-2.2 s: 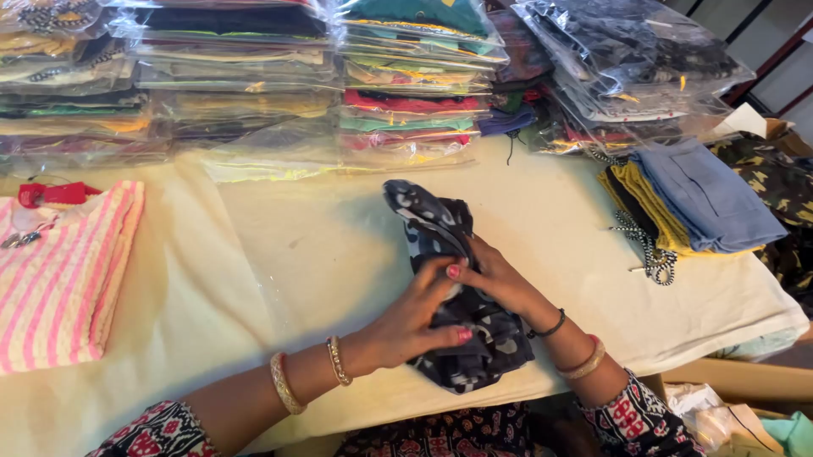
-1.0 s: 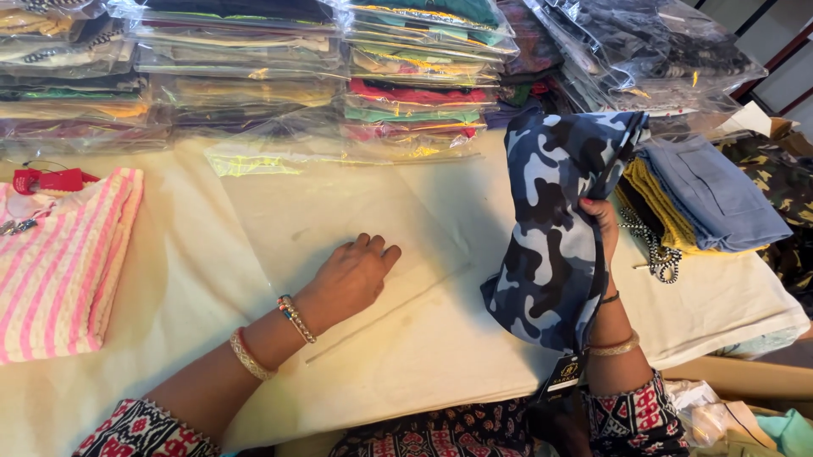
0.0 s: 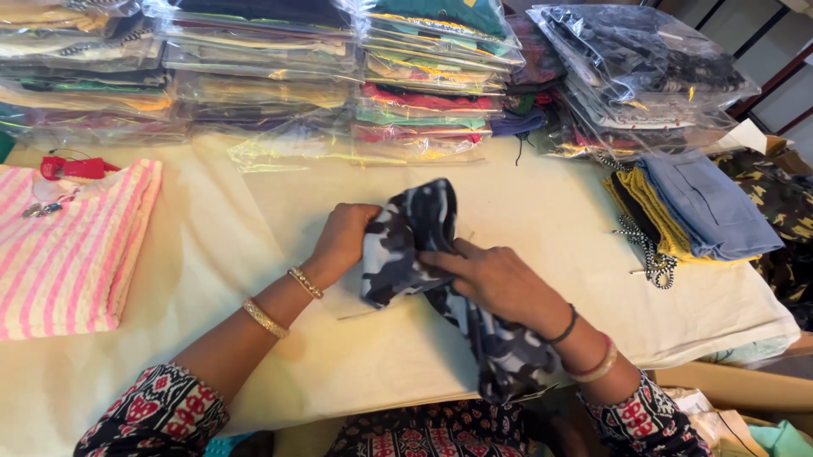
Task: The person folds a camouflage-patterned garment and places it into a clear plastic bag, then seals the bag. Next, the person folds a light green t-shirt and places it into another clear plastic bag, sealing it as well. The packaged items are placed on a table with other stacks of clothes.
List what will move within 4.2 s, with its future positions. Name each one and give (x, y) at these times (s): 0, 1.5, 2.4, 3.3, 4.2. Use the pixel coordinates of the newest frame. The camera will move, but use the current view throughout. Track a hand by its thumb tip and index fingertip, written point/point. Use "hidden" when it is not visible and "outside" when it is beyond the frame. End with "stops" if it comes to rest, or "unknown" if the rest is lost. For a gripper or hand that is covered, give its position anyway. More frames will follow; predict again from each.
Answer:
blue camouflage garment: (455, 282) (457, 283) (460, 224) (472, 258) (465, 254)
clear plastic bag: (349, 228) (418, 213) (447, 207) (447, 225) (443, 231)
left hand: (383, 230)/(385, 224) (468, 269)/(475, 250) (496, 343)/(537, 324) (468, 338)/(505, 308) (473, 351)/(505, 320)
right hand: (455, 282)/(426, 247) (453, 274)/(441, 242) (454, 213)/(458, 178) (425, 264)/(410, 204) (420, 256)/(412, 229)

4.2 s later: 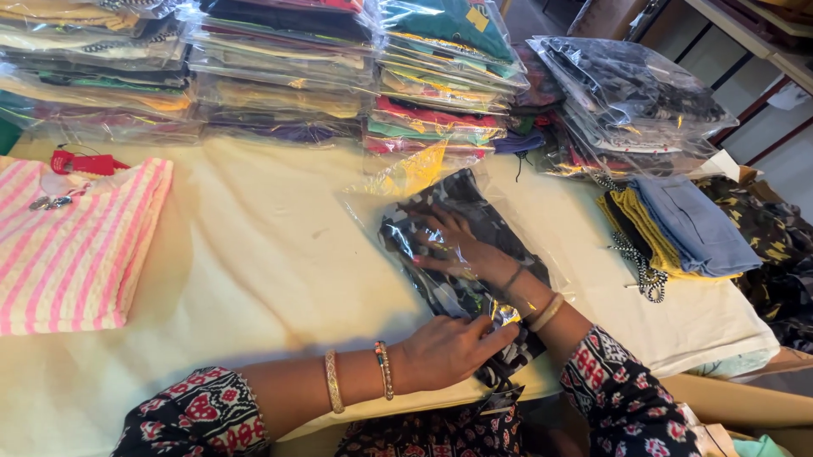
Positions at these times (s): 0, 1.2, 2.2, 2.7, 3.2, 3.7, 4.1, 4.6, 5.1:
blue camouflage garment: (466, 263) (459, 256) (459, 250) (454, 253) (454, 253) (454, 251) (455, 251) (451, 245) (475, 268)
clear plastic bag: (448, 239) (453, 246) (455, 247) (453, 249) (450, 250) (451, 248) (452, 245) (451, 243) (476, 265)
left hand: (479, 356)/(511, 325) (474, 363)/(517, 339) (479, 371)/(525, 355) (475, 371)/(523, 353) (473, 374)/(524, 355) (477, 376)/(524, 355) (472, 376)/(518, 356) (469, 372)/(512, 360) (452, 406)/(487, 399)
right hand: (423, 263)/(415, 238) (443, 215)/(457, 179) (413, 233)/(403, 195) (395, 229)/(386, 196) (406, 219)/(373, 204) (407, 268)/(386, 234) (487, 300)/(467, 263) (487, 273)/(489, 232) (556, 344)/(569, 341)

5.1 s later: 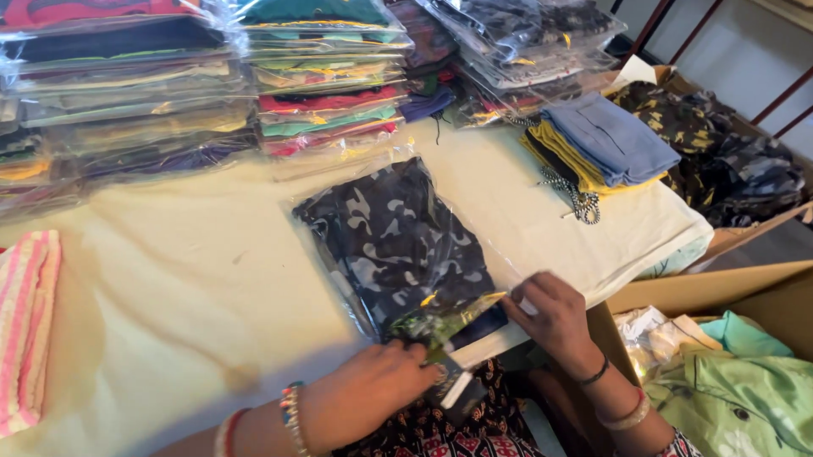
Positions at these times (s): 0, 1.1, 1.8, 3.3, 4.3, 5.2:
blue camouflage garment: (398, 251) (416, 260) (403, 250) (417, 283) (407, 283) (407, 266)
clear plastic bag: (398, 249) (418, 259) (414, 258) (416, 280) (406, 279) (406, 264)
left hand: (398, 394)/(431, 377) (484, 304)/(474, 255) (470, 236)/(449, 210) (388, 351)/(384, 343) (396, 334)/(392, 329) (402, 335)/(396, 330)
right hand: (500, 299)/(513, 292) (517, 285)/(519, 286) (528, 279)/(516, 278) (443, 360)/(413, 357) (460, 333)/(434, 331) (464, 321)/(464, 277)

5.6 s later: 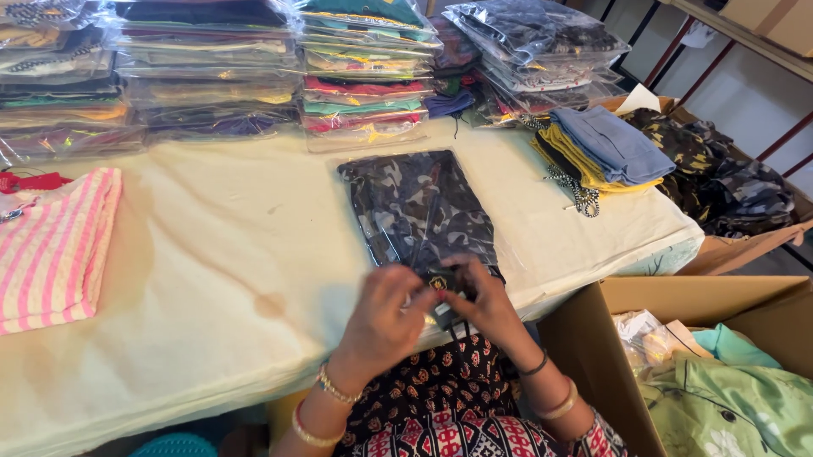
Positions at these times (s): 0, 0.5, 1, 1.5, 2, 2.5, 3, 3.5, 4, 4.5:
blue camouflage garment: (419, 221) (427, 220) stops
clear plastic bag: (419, 218) (427, 217) (434, 222) stops
left hand: (417, 302)/(427, 286) (438, 299)/(447, 267) (450, 287)/(460, 280) (457, 263)/(460, 247) (442, 306)/(464, 287) (450, 295)/(458, 271) (457, 321)/(458, 283) (388, 316)/(397, 292) (431, 295)/(433, 262) (433, 290)/(449, 252)
right hand: (439, 295)/(444, 263) (479, 272)/(480, 259) (498, 284)/(496, 246) (515, 256)/(513, 248) (511, 267)/(512, 263) (507, 269)/(509, 264) (512, 286)/(513, 280) (489, 306)/(475, 276) (489, 300)/(480, 288) (490, 304)/(484, 290)

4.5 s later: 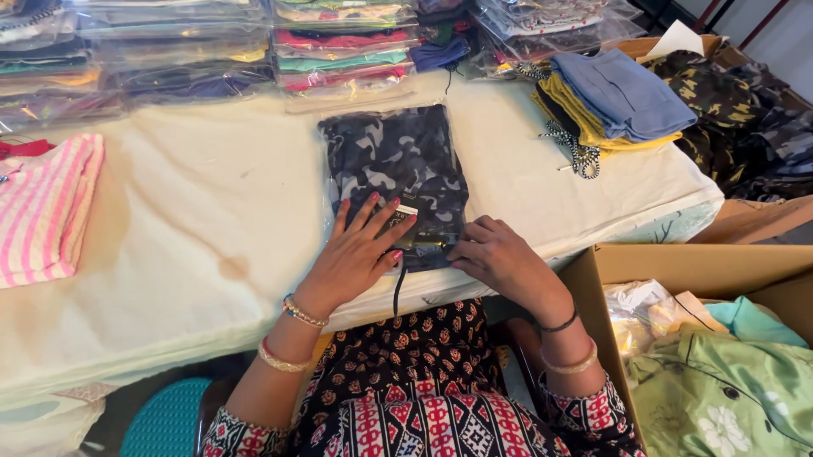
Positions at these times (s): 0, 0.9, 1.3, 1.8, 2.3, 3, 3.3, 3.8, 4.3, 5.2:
left hand: (399, 256)/(414, 217) (390, 245)/(410, 222) (393, 249)/(413, 222) (397, 277)/(414, 254) (400, 286)/(414, 256) (352, 194)/(318, 157) (356, 264)/(348, 201) (337, 268)/(346, 256) (341, 282)/(345, 253) (347, 307)/(357, 295)
right hand: (455, 271)/(449, 256) (444, 266)/(426, 254) (470, 253)/(465, 242) (499, 260)/(483, 250) (465, 223)/(484, 188) (456, 244)/(468, 196) (476, 248)/(470, 216) (496, 237)/(483, 233) (498, 243)/(486, 236) (528, 238)/(518, 241)

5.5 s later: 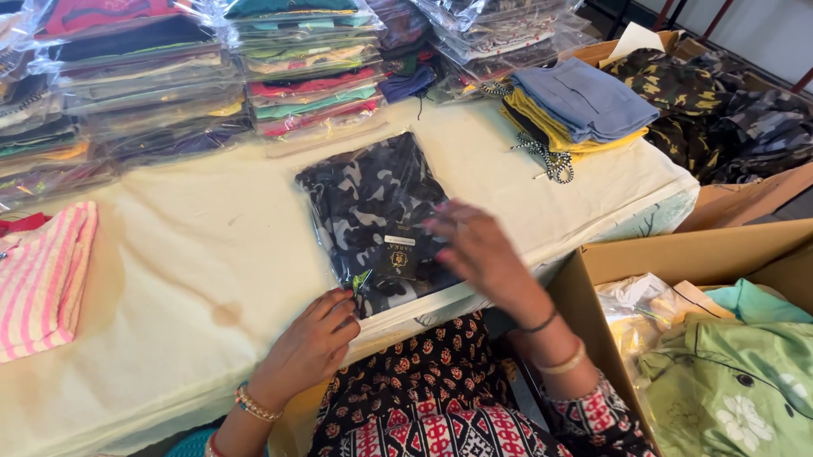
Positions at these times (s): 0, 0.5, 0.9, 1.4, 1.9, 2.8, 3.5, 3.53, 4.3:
left hand: (345, 342)/(350, 331) (399, 259)/(393, 221) (393, 197)/(401, 188) (405, 174)/(399, 142) (368, 144)/(379, 149) (332, 149)/(342, 161) (395, 200)/(398, 164) (394, 200)/(398, 164) (401, 200)/(404, 177)
right hand: (438, 256)/(427, 225) (420, 290)/(404, 264) (409, 275)/(400, 237) (412, 280)/(401, 243) (429, 283)/(416, 256) (438, 282)/(421, 255) (445, 265)/(430, 244) (445, 252)/(432, 234) (384, 142)/(380, 152)

